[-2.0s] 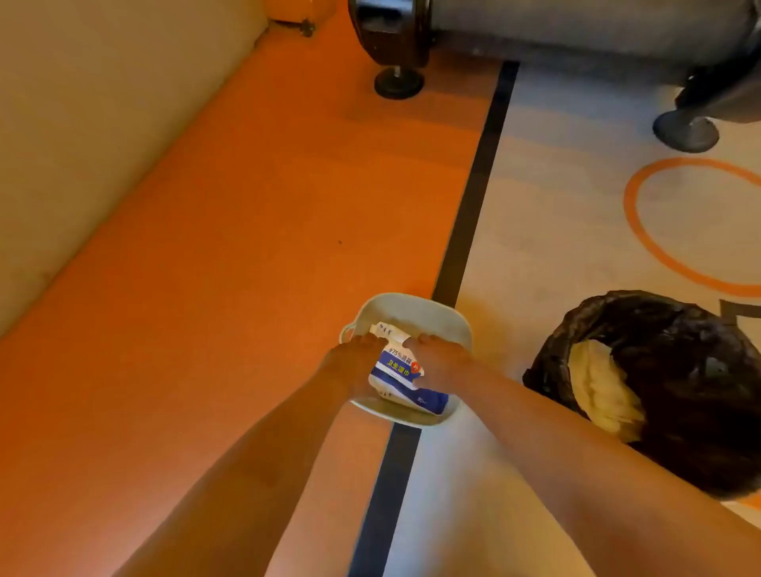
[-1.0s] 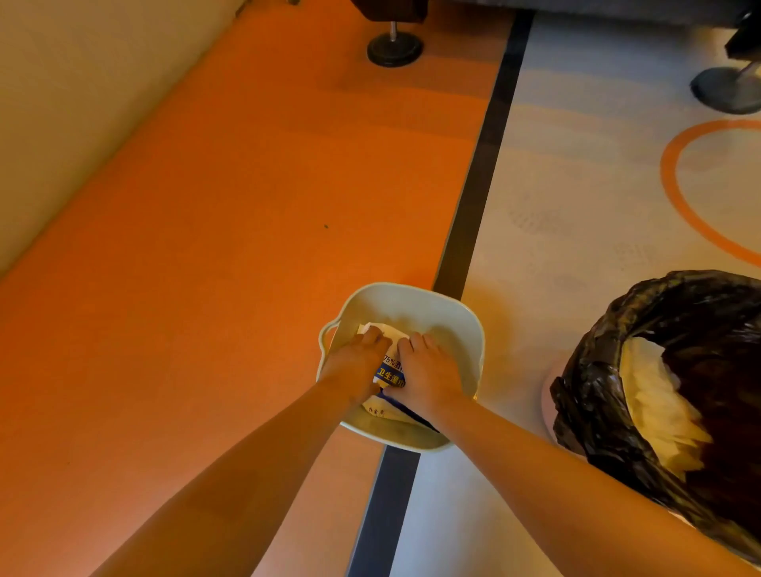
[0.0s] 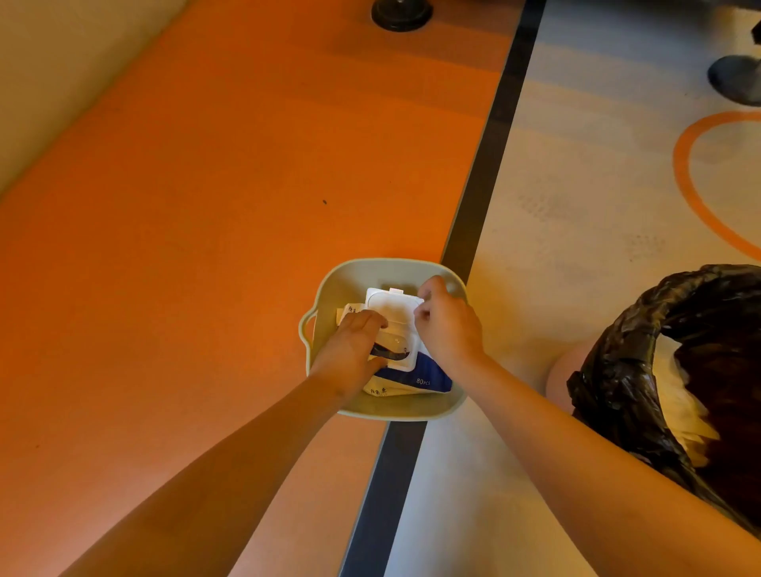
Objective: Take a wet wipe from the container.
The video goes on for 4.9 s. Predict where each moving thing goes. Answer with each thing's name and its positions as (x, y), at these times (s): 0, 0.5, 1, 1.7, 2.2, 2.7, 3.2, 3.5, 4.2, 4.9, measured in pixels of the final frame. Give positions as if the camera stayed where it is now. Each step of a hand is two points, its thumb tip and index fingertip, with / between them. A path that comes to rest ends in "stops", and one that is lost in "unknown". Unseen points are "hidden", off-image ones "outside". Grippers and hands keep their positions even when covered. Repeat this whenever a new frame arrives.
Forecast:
blue and white wet wipe pack: (394, 353) (395, 354) (399, 360) (399, 365) (399, 364) (401, 367) (400, 368) (399, 369) (397, 371) (385, 371)
left hand: (385, 356)/(386, 316) (387, 352)/(402, 331) (402, 356)/(416, 344) (408, 358)/(397, 339) (408, 355)/(395, 339) (410, 355)/(398, 355) (397, 347)/(396, 357) (390, 345)/(390, 356) (382, 344)/(386, 357) (363, 356)/(366, 361)
right hand: (419, 306)/(419, 289) (406, 358)/(400, 319) (415, 351)/(401, 325) (416, 365)/(401, 350) (420, 372)/(403, 348) (410, 368)/(400, 348) (404, 371)/(401, 341) (406, 365)/(403, 347) (400, 369)/(395, 342) (384, 359)/(386, 356)

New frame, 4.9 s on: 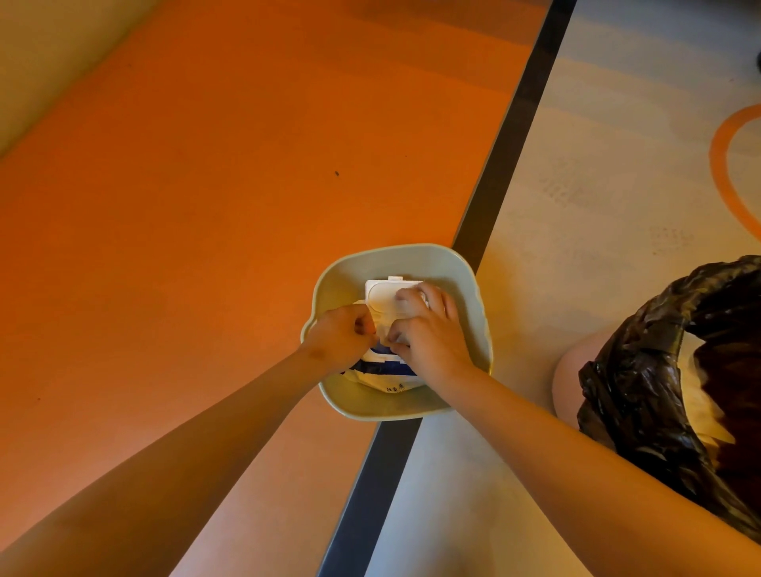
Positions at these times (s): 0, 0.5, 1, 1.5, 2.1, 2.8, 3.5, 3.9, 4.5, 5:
blue and white wet wipe pack: (388, 350) (392, 348) (398, 350) (406, 356) (405, 357) (402, 366) stops
white wet wipe: hidden hidden (392, 327) (410, 308) (434, 327) (416, 324) (388, 308) (395, 308) (406, 303) (396, 308)
white wet wipe piece: hidden hidden hidden hidden hidden hidden hidden hidden (314, 311) (343, 302)
left hand: (366, 333)/(369, 337) (361, 332)/(369, 336) (364, 327)/(367, 335) (370, 324)/(371, 336) (378, 333)/(375, 340) (403, 329)/(403, 325) (393, 316)/(356, 288) (284, 299)/(300, 289) (279, 292)/(293, 290) (317, 278)/(327, 280)
right hand: (387, 337)/(390, 335) (394, 352)/(399, 350) (402, 320)/(399, 336) (431, 297)/(426, 301) (445, 296)/(438, 296) (422, 292)/(417, 296) (408, 294)/(406, 302) (449, 268)/(440, 276) (437, 275)/(439, 259) (370, 345)/(374, 343)

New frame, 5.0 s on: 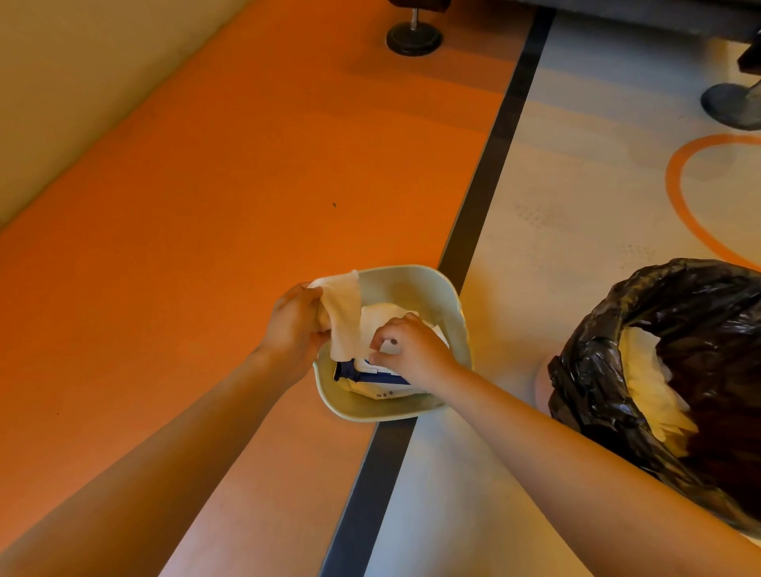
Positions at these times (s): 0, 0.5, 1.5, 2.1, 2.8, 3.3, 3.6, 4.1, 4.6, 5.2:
white wet wipe: (388, 319) (412, 280) (391, 301) stops
white wet wipe piece: (340, 312) (322, 298) (410, 330) (382, 330) hidden hidden hidden hidden hidden hidden
left hand: (317, 291)/(325, 292) (310, 287)/(316, 287) (388, 345)/(379, 352) (359, 335)/(364, 343) (356, 337)/(364, 345) (359, 334)/(366, 340) (358, 334)/(363, 343) (361, 335)/(367, 342) (371, 335)/(378, 344) (382, 374)/(407, 337)
right hand: (365, 353)/(369, 351) (423, 293)/(422, 271) (410, 315)/(409, 311) (380, 337)/(382, 326) (370, 352)/(374, 354) (385, 341)/(380, 338) (381, 355)/(375, 350) (380, 341)/(377, 343) (405, 335)/(394, 322) (406, 340)/(401, 302)

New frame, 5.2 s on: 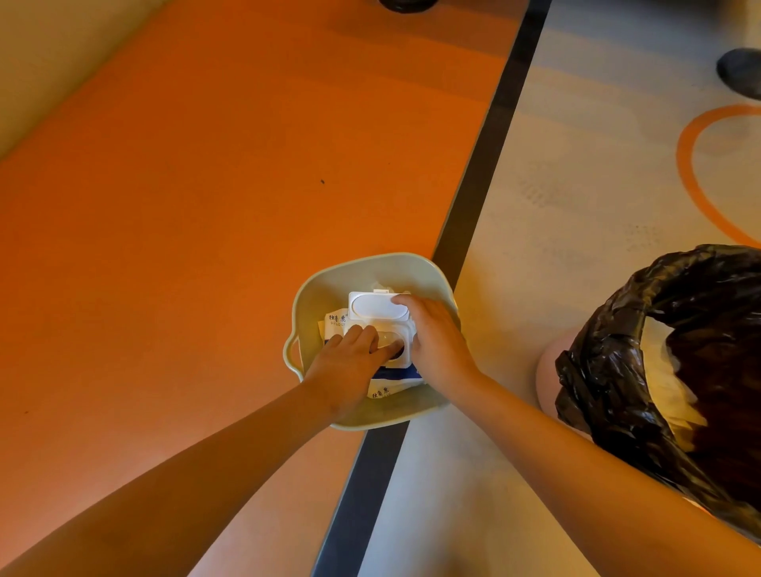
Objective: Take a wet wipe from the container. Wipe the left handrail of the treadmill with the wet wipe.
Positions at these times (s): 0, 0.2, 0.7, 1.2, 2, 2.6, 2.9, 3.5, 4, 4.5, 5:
blue and white wet wipe pack: (380, 353) (380, 355) (377, 354) (368, 344) (368, 344) (368, 344) (368, 344) (368, 344) (368, 344) (368, 344) hidden
left hand: (376, 366)/(403, 327) (378, 365)/(397, 328) (369, 368)/(373, 350) (409, 422)/(379, 354) (376, 366)/(375, 330) unknown
right hand: (401, 330)/(396, 290) (404, 330)/(397, 287) (391, 341)/(384, 339) (389, 304)/(388, 273) (394, 278)/(394, 273) unknown

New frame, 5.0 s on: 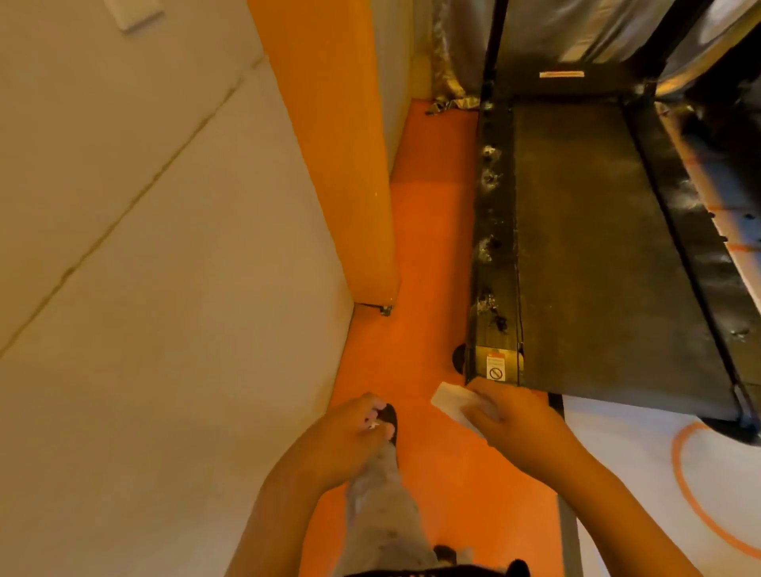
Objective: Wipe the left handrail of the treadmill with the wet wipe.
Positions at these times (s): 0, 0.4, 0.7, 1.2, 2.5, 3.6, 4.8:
white wet wipe: (458, 404) (440, 210) (449, 154) (484, 43) outside outside outside
left hand: (389, 421)/(394, 401) (392, 217)/(393, 213) (420, 141)/(426, 139) (463, 29)/(469, 27) outside outside outside
right hand: (464, 403)/(460, 393) (444, 207)/(444, 208) (446, 154)/(448, 151) (480, 48)/(482, 45) outside outside outside

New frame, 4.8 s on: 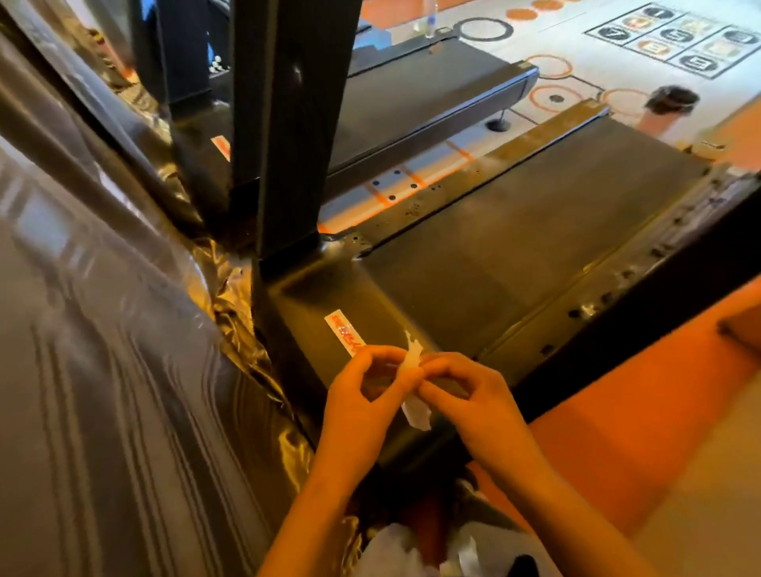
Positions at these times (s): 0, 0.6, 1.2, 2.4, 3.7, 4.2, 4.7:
white wet wipe: (413, 381) (509, 376) (545, 388) (616, 388) (673, 332) outside outside
left hand: (418, 369)/(414, 356) (478, 340)/(491, 348) (578, 381)/(557, 362) (509, 322)/(527, 327) (541, 319)/(563, 304) (723, 311)/(710, 228) (729, 286)/(662, 248)
right hand: (413, 377)/(405, 375) (547, 366)/(557, 361) (569, 353)/(572, 347) (740, 359)/(686, 366) outside outside outside

